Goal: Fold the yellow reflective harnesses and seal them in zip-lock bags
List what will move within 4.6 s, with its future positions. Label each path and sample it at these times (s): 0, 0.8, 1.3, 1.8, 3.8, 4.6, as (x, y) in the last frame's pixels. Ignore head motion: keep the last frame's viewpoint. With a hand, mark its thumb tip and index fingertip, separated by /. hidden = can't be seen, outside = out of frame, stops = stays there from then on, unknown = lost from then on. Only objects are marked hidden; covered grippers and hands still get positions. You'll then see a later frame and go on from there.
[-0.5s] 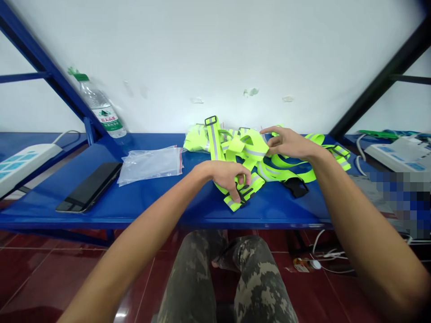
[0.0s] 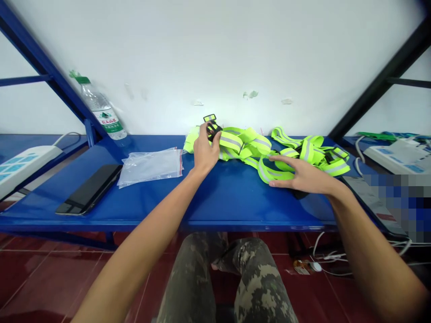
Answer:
yellow reflective harness with black buckle: (248, 151) (244, 153) (241, 155) (258, 150) (242, 156) (270, 128)
left hand: (220, 131)/(214, 122) (210, 129)/(212, 135) (209, 134)/(205, 131) (198, 134)/(199, 133) (218, 114)/(216, 116) (197, 101)/(194, 88)
right hand: (271, 183)/(267, 160) (260, 152)/(254, 147) (251, 156)/(252, 153) (291, 129)/(284, 131) (247, 167)/(242, 142) (298, 102)/(294, 101)

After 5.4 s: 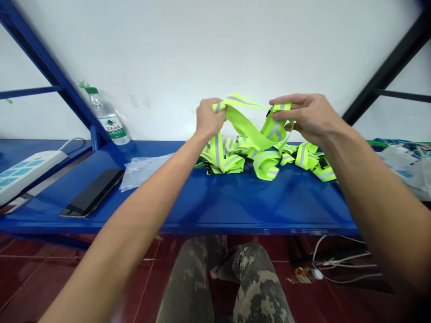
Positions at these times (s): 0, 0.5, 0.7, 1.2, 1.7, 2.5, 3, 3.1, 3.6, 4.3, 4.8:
yellow reflective harness with black buckle: (256, 138) (228, 136) (230, 148) (238, 158) stops
right hand: (269, 117)/(272, 104) (271, 136)/(276, 110) (266, 162)/(259, 140) (277, 169)/(266, 165) (257, 154)/(258, 153) (254, 156)/(254, 151) (253, 158)/(251, 152) (252, 159)/(250, 153) (250, 160)/(248, 153) (247, 159)/(247, 154) (242, 161)/(243, 155)

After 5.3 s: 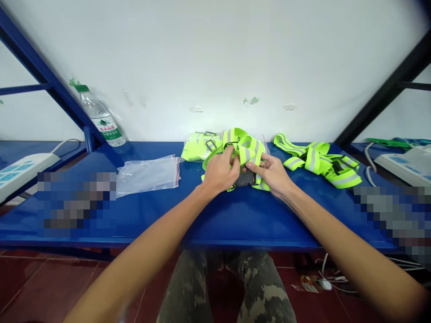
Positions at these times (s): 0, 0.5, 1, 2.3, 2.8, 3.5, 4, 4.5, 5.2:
yellow reflective harness with black buckle: (241, 158) (244, 153) (242, 144) (245, 165) (254, 146) (246, 162) (246, 135) (246, 142) (250, 154)
left hand: (238, 157)/(239, 153) (230, 160)/(233, 133) (215, 143)/(211, 123) (232, 107)/(239, 110) (223, 109)/(220, 99) (240, 162)/(242, 134) (206, 119)/(203, 115) (207, 107)/(202, 110) (235, 107)/(228, 117)
right hand: (245, 166)/(247, 157) (252, 164)/(255, 145) (310, 131)/(300, 121) (250, 152)/(249, 143) (285, 109)/(280, 100) (268, 131)/(261, 126) (304, 113)/(302, 100) (304, 127)/(302, 118) (261, 121)/(255, 121)

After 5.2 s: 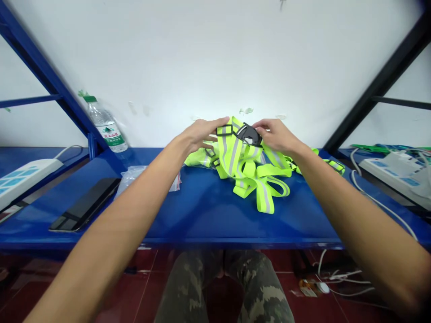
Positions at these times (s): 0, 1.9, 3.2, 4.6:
yellow reflective harness with black buckle: (246, 160) (296, 111) (253, 139) (245, 156)
left hand: (231, 119)/(225, 127) (216, 117)/(217, 117) (216, 91)/(215, 94) (219, 125)/(227, 127)
right hand: (255, 130)/(249, 130) (358, 76)/(355, 69) (302, 132)/(310, 116) (280, 132)/(278, 125)

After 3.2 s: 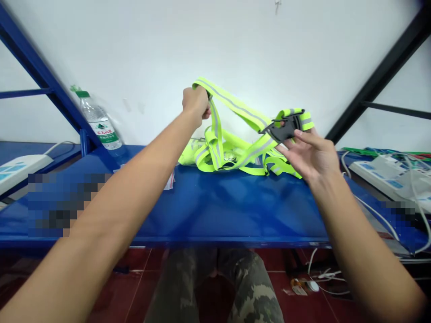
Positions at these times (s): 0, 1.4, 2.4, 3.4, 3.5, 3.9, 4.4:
yellow reflective harness with black buckle: (246, 139) (238, 156) (269, 48) (237, 179) (237, 177) (233, 175) (235, 182)
left hand: (211, 90)/(210, 94) (213, 124)/(221, 126) (167, 42)/(174, 33) (235, 198)/(228, 181) (226, 188)/(227, 176) (216, 141)/(212, 142) (231, 202)/(237, 183)
right hand: (293, 133)/(300, 118) (272, 133)/(271, 126) (338, 60)/(353, 30) (246, 197)/(245, 190) (246, 196)/(243, 188) (245, 200)/(246, 194) (245, 205)/(243, 195)

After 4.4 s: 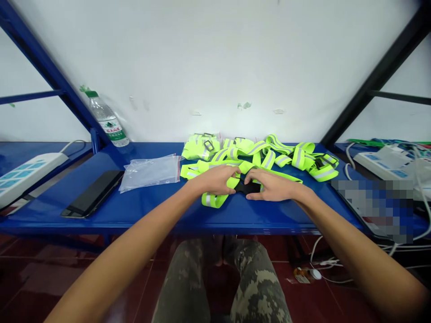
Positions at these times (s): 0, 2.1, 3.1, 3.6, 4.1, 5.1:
yellow reflective harness with black buckle: (238, 174) (223, 141) (252, 104) (239, 111) (226, 148) (228, 151)
left hand: (235, 193)/(240, 175) (228, 62)/(226, 64) unknown
right hand: (248, 195)/(246, 187) (250, 126)/(249, 105) (258, 72)/(257, 77) (260, 90)/(272, 80) (244, 128)/(251, 125) (255, 139)/(259, 140)

